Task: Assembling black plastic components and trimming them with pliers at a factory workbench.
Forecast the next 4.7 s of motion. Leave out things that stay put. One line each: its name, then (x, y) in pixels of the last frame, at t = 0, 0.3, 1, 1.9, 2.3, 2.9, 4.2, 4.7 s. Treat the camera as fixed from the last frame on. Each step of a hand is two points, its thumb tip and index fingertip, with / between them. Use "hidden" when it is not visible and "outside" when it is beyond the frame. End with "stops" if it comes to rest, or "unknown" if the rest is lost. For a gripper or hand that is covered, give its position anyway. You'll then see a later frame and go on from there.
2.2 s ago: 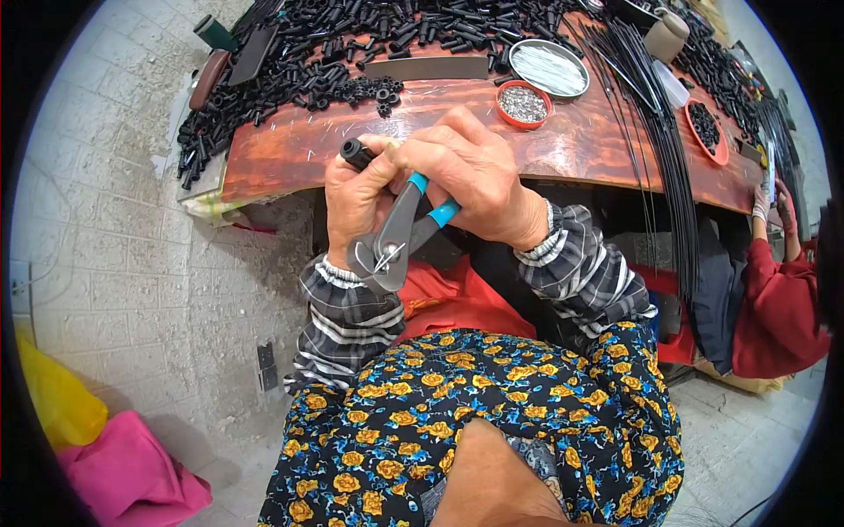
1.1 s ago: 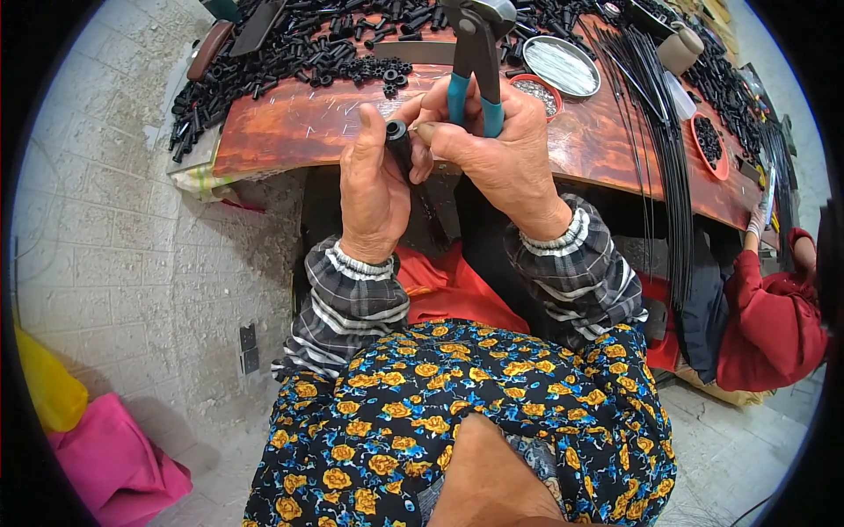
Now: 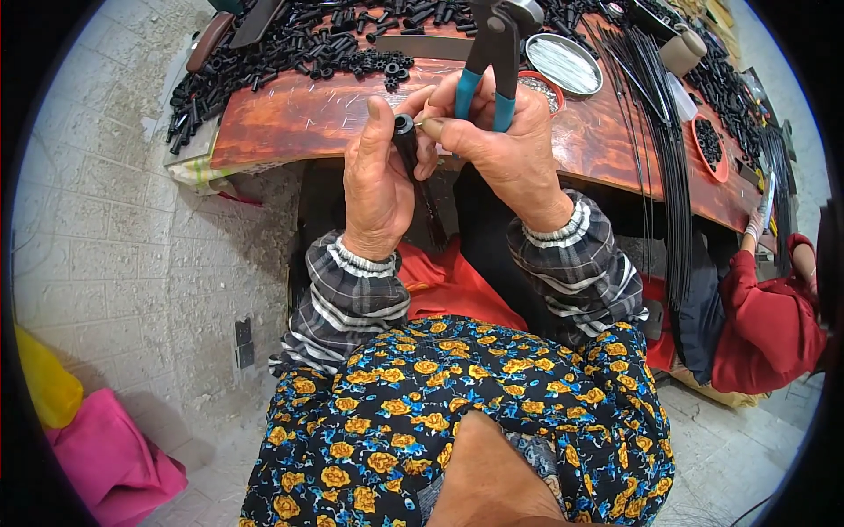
blue-handled cutting pliers: (492, 55) (479, 81) (429, 143) (423, 149) (416, 154) (394, 142) (458, 116) (458, 116)
umbrella rib assembly with black plastic hub: (414, 166) (418, 166) (366, 174) (364, 174) (344, 179) (334, 162) hidden hidden
bundle of thin black umbrella ribs: hidden hidden hidden hidden hidden hidden (715, 179) (654, 154)
left hand: (368, 98)/(435, 95) (373, 98)/(434, 96) (313, 114)/(397, 121) (314, 127)/(393, 131) (292, 135)/(381, 138) (281, 124)/(364, 125) (266, 242)/(257, 241) (321, 206)/(321, 199)
right hand: (431, 126)/(428, 112) (431, 133)/(427, 121) (472, 157)/(468, 132) (460, 152)/(470, 140) (457, 171)/(469, 154) (423, 162)/(442, 145) (451, 332)/(416, 306) (642, 156)/(657, 158)

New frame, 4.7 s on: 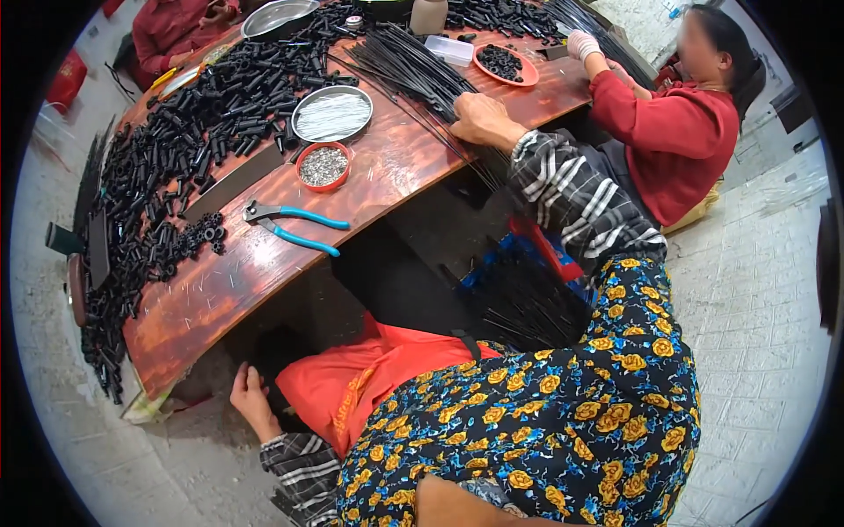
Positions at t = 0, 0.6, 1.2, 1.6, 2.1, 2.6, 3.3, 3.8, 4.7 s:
blue-handled cutting pliers: (289, 224) (289, 224) (284, 213) (302, 214) (304, 213) (305, 210) (317, 191) (300, 204) (300, 204)
bundle of thin black umbrella ribs: (462, 116) (471, 106) (450, 110) (456, 115) (482, 58) (547, 27) (467, 8) (294, 39) (166, 308)
left hand: (250, 369)/(246, 362) (277, 343)/(272, 333) (356, 227)/(334, 209) (356, 247)/(344, 238) (349, 244)/(334, 222) (345, 236)/(330, 210) (357, 226)/(334, 206) (392, 277)/(395, 274) (158, 268)/(161, 204)
right hand: (452, 128)/(466, 117) (457, 93)/(459, 101) (434, 114)/(454, 111) (444, 113)/(454, 118) (460, 57)/(480, 74) outside outside/(443, 5) (300, 79)/(294, 69) (252, 297)/(270, 298)

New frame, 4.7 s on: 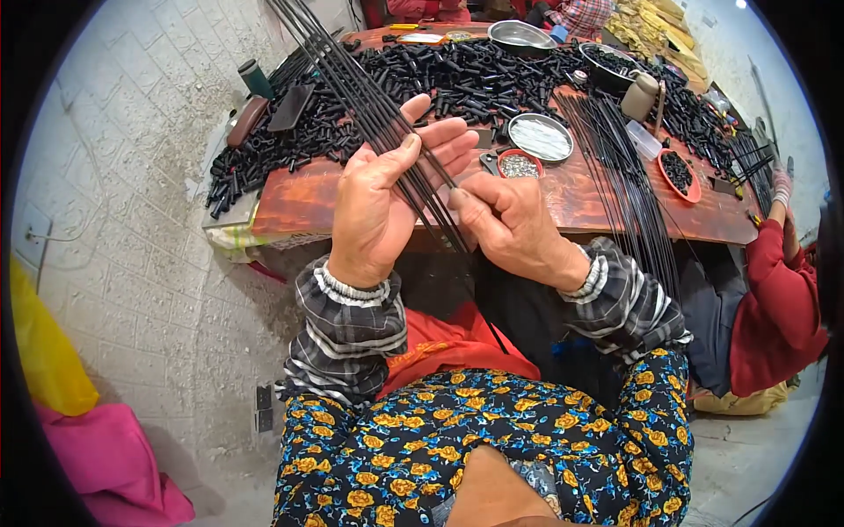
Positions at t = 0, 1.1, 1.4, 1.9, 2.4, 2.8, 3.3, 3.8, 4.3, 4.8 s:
bundle of thin black umbrella ribs: (402, 152) (427, 174) (426, 169) (436, 148) (429, 152) (412, 220) (425, 217) (462, 181) (455, 181) (451, 185)
left hand: (409, 130)/(427, 101) (425, 146)/(456, 128) (421, 114)/(453, 105) (435, 59)/(466, 61) (443, 129)/(462, 128) (397, 211)/(404, 192) (427, 131)/(434, 107) (451, 123)/(467, 121) (457, 116)/(474, 113) (453, 116)/(471, 114)
right hand: (450, 198)/(454, 212) (444, 231)/(429, 244) (448, 230)/(424, 237) (441, 224)/(432, 225) (432, 229)/(434, 231) (436, 262)/(437, 255) (437, 274)/(437, 271) (489, 295)/(493, 284) (550, 136)/(550, 134) (531, 116)/(529, 116)

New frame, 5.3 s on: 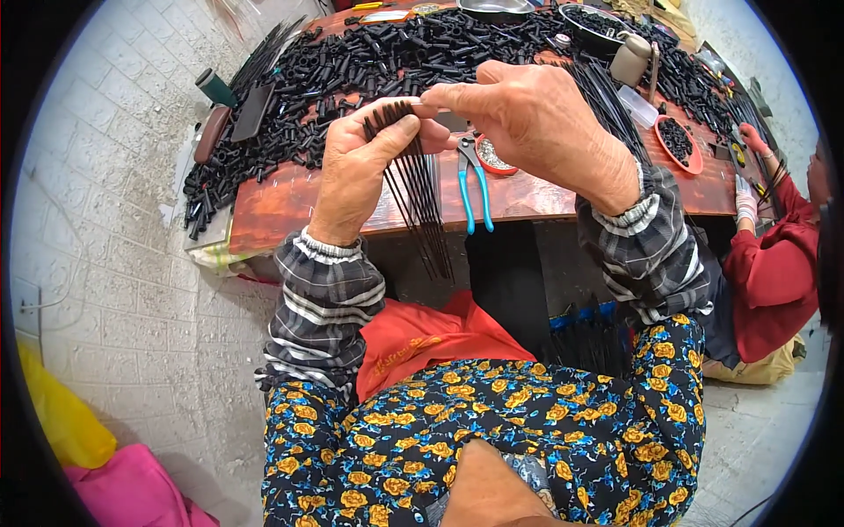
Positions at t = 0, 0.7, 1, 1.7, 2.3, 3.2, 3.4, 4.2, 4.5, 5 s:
thin silver wire: (417, 105) (415, 97) (429, 94) (428, 102) (419, 99) (419, 96) (415, 96) (391, 102) (389, 102) (407, 122)
left hand: (410, 116)/(430, 110) (414, 114)/(435, 114) (425, 114)/(445, 110) (430, 121)/(447, 114) (429, 115)/(442, 113) (431, 108)/(445, 112) (429, 108)/(444, 111) (449, 114)/(453, 127) (433, 104)/(446, 109) (369, 114)/(413, 84)
right hand: (474, 114)/(445, 110) (470, 103)/(425, 91) (467, 86)/(439, 81) (456, 96)/(438, 94) (447, 94)/(431, 88) (446, 94)/(431, 88) (446, 91)/(429, 86) (432, 72)/(409, 57) (474, 125)/(479, 116) (404, 207)/(414, 192)

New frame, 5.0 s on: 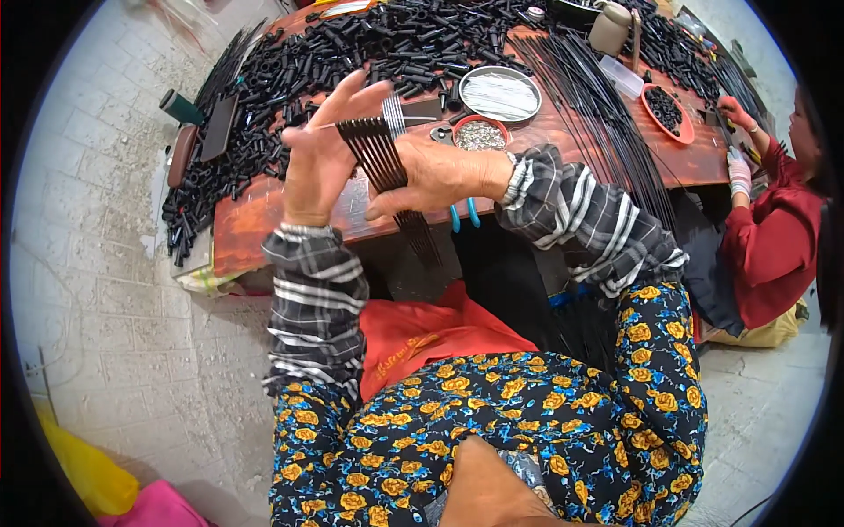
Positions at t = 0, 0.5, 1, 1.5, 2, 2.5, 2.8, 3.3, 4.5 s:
bundle of thin black umbrella ribs: (392, 184) (399, 264) (399, 249) (398, 236) (411, 236) stops
thin silver wire: (373, 123) (379, 365) (346, 270) (323, 188) (369, 397) (326, 300) (308, 249) (324, 322) (295, 260)
left hand: (326, 124)/(374, 81) (421, 165)/(415, 129) unknown
right hand: (381, 214)/(390, 195) (400, 275)/(399, 261) (512, 92)/(514, 89) (510, 81)/(509, 83) (426, 102)/(409, 100) (421, 103)/(402, 101) (420, 104)/(401, 100) (425, 99)/(402, 99) (430, 82)/(427, 77)

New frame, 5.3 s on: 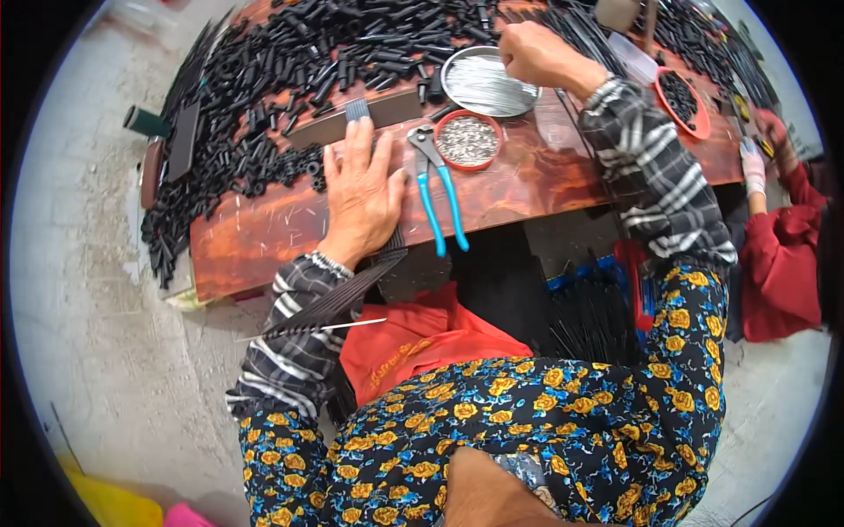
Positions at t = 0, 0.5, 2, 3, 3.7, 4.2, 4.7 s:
thin silver wire: (316, 329) (318, 329) hidden hidden hidden hidden (326, 306)
right hand: (515, 55)/(512, 57) (412, 81)/(385, 82) (405, 84)/(375, 87) (402, 80)/(369, 82) (389, 80)/(362, 85) (385, 78)/(365, 83) (373, 85)/(354, 71)

